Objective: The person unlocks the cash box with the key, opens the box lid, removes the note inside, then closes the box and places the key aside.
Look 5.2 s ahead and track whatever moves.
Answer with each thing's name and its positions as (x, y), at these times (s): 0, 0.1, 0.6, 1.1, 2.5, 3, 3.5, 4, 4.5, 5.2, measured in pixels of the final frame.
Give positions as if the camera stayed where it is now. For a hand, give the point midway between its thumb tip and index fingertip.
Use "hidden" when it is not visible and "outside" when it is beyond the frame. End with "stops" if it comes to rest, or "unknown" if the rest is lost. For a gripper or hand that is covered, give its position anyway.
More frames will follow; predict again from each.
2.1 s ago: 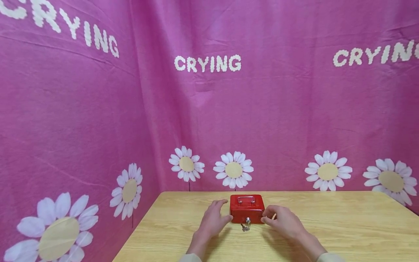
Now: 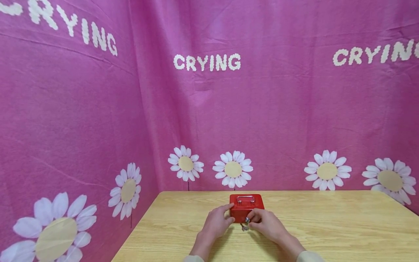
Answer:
right hand: (249, 219) (249, 219) (248, 219) (250, 221) (255, 213) (259, 210) (263, 208) (265, 209) stops

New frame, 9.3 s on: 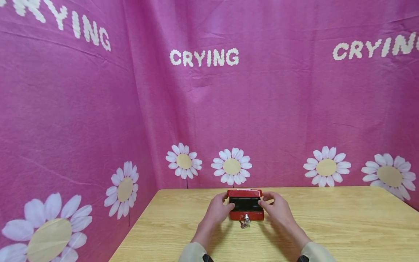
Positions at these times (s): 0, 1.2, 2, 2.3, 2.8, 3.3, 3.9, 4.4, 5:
left hand: (234, 195) (233, 187) (233, 185) (233, 185) (233, 186) (234, 199) (235, 203) (234, 205) (235, 207)
right hand: (261, 195) (260, 187) (258, 184) (260, 184) (262, 188) (261, 195) (259, 197) stops

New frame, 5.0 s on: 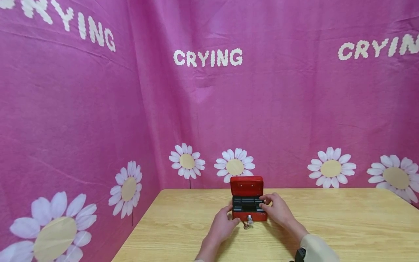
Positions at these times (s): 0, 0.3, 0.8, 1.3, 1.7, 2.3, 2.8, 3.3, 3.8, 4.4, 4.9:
black plastic coin tray: (249, 205) (249, 205) (249, 205) (248, 204) (249, 205) (248, 205) (248, 205) (249, 204) (249, 203) (255, 201) (267, 202)
right hand: (260, 199) (260, 199) (259, 199) (260, 201) (260, 201) (260, 201) (260, 202) (260, 201) (261, 199) (268, 196) (277, 197)

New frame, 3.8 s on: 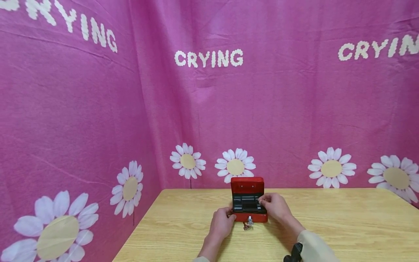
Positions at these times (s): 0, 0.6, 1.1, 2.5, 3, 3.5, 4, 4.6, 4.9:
black plastic coin tray: (249, 203) (256, 202) (267, 202) (283, 201) (283, 203) (283, 204) (284, 205) stops
right hand: (261, 199) (269, 196) (278, 197) (294, 197) (294, 198) (294, 198) (296, 196) (287, 194) (280, 194)

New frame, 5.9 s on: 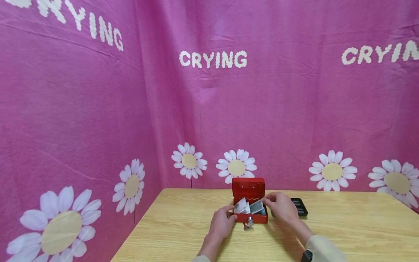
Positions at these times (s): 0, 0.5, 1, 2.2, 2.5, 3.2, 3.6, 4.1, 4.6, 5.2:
folded pale pink banknote: (242, 207) (242, 207) (242, 207) (241, 206) (241, 205) (244, 204) (249, 202) (254, 199) (265, 198) (274, 201)
right hand: (263, 197) (255, 199) (251, 202) (249, 205) (248, 205) (250, 203) (254, 202) (260, 199) (271, 198) (281, 201)

